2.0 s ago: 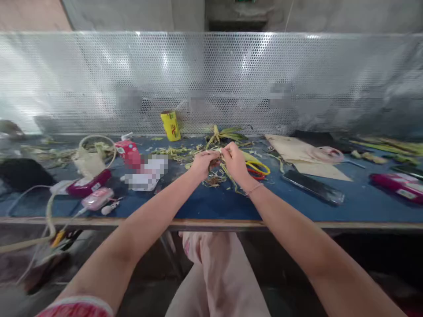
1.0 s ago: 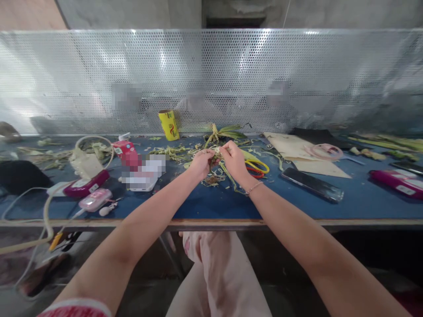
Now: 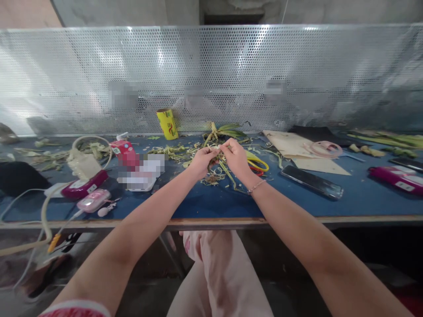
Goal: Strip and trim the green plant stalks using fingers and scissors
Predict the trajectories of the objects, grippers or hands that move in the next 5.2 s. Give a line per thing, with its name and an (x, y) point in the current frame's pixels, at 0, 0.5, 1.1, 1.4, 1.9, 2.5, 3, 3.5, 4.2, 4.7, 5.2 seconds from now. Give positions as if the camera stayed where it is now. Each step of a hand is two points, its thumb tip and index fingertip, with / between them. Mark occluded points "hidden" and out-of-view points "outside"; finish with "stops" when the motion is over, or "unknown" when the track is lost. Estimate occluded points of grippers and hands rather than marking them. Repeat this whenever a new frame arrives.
left hand: (223, 149)/(217, 153) (220, 150)/(216, 152) (223, 151)/(219, 153) (222, 152)/(218, 154) (219, 148)/(214, 153) (214, 149)/(213, 153) (216, 150)/(221, 151) (218, 154)/(219, 154) (214, 151)/(217, 152) stops

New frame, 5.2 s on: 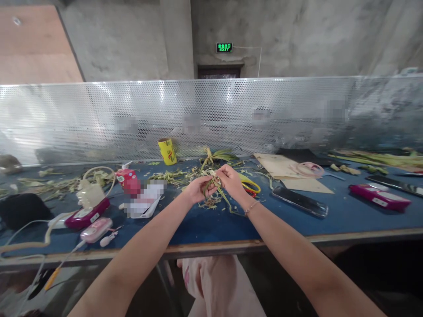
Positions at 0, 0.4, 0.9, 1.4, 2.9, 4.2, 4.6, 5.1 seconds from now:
long green plant stalk with pale tip: (225, 197) (224, 197) (225, 197) (226, 198) (224, 196) (219, 184) (219, 184) (224, 195)
left hand: (212, 178)/(214, 178) (212, 178)/(214, 178) (212, 176)/(211, 176) (210, 177)/(206, 179) (204, 172)/(202, 174) (196, 172)/(194, 172) (198, 174)/(194, 171) (206, 174)/(202, 169)
right hand: (216, 172)/(219, 175) (216, 173)/(218, 176) (214, 174)/(217, 177) (210, 183)/(213, 188) (215, 178)/(215, 180) (205, 200)/(203, 203) (223, 169)/(223, 170) (217, 175)/(218, 172)

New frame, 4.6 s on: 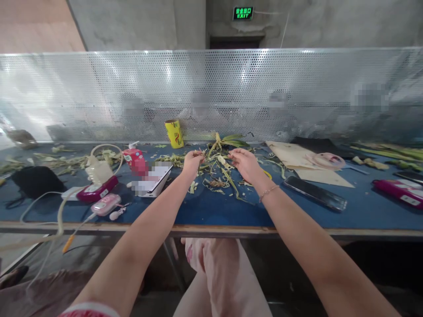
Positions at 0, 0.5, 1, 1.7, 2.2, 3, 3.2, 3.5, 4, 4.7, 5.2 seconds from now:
left hand: (204, 157)/(200, 154) (213, 157)/(208, 152) (219, 160)/(213, 155) (221, 160)/(215, 157) (223, 161)/(220, 159) (221, 161)/(220, 161) (220, 162)/(216, 159) (218, 169)/(220, 161) (222, 160)/(222, 158) (220, 157)/(217, 158) (224, 160)/(220, 161)
right hand: (232, 153)/(232, 153) (225, 158)/(226, 156) (229, 151)/(227, 158) (225, 157)/(224, 158) (227, 156)/(225, 156) (226, 158)/(225, 158) (226, 156)/(225, 154) (224, 158)/(223, 158) (223, 158)/(222, 161) (225, 160)/(221, 159) (222, 160)/(219, 156)

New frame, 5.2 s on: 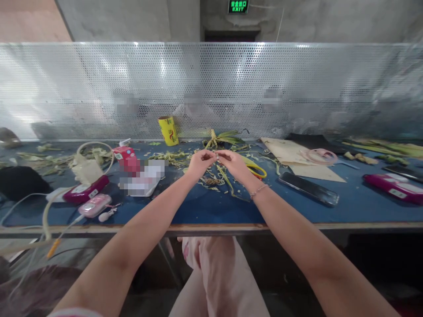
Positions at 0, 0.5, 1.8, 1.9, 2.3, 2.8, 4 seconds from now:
right hand: (217, 157)/(214, 154) (216, 160)/(213, 157) (217, 160)/(221, 161) (217, 161)/(221, 162) (215, 160)/(218, 157) (216, 159)/(220, 156) (215, 165)/(216, 155)

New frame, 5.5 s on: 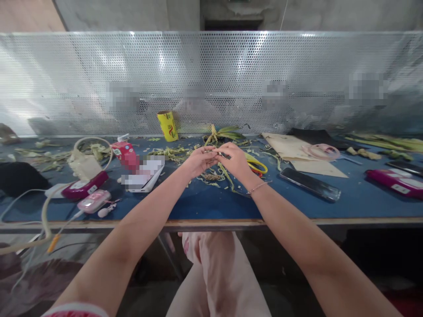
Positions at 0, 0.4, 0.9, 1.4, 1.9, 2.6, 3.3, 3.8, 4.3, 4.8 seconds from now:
left hand: (216, 153)/(215, 149) (215, 154)/(212, 149) (214, 157)/(210, 152) (205, 168)/(204, 166) (210, 155)/(211, 151) (216, 158)/(213, 152) (216, 159)/(213, 152) (215, 157)/(213, 151) (215, 147)/(211, 152) (215, 148)/(212, 151)
right hand: (216, 156)/(212, 152) (215, 154)/(215, 155) (215, 156)/(215, 159) (220, 156)/(220, 155) stops

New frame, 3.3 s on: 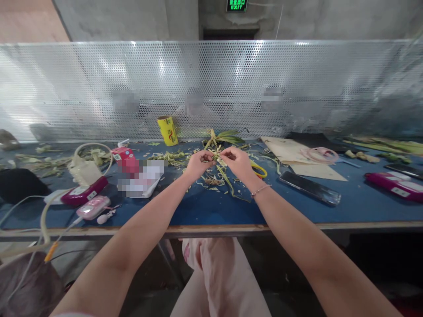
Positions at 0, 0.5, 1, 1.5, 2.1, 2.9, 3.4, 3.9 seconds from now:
left hand: (217, 164)/(214, 157) (215, 162)/(214, 156) (216, 152)/(212, 157) (215, 153)/(212, 155) (215, 155)/(212, 155) (218, 158)/(215, 154) (216, 155)/(214, 152) (211, 151)/(210, 150)
right hand: (221, 156)/(220, 156) (221, 156)/(219, 155) (220, 157)/(219, 156) (220, 157)/(219, 157) (218, 157)/(219, 158) (217, 156)/(218, 155) (217, 157)/(213, 153) (226, 149)/(215, 146)

